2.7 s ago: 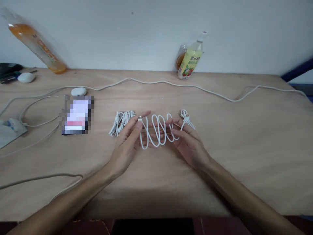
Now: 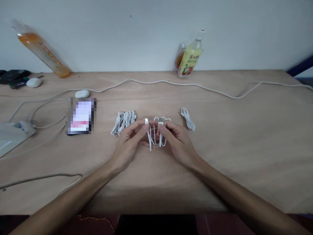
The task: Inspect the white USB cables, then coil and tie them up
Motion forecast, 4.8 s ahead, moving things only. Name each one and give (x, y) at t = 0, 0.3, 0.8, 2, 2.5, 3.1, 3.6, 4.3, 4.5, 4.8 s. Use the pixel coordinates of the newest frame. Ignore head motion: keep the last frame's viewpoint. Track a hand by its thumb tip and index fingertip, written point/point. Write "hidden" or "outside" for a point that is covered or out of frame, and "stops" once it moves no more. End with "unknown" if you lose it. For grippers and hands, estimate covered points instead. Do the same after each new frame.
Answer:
left hand: (153, 124)/(157, 123) (155, 125)/(158, 124) (155, 127)/(158, 125) (158, 129)/(159, 127) stops
right hand: (156, 124)/(157, 135) (156, 126)/(158, 138) (156, 127)/(161, 139) stops

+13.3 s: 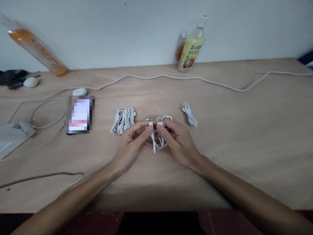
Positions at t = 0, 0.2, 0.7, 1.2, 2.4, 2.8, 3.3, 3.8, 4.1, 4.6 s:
left hand: (156, 126)/(159, 123) (156, 126)/(160, 123) (156, 126)/(159, 124) (159, 128)/(157, 128) (149, 120)/(161, 120) stops
right hand: (157, 126)/(163, 138) (156, 125)/(162, 138) (157, 126)/(164, 139) (153, 130)/(160, 138) (161, 120)/(156, 138) stops

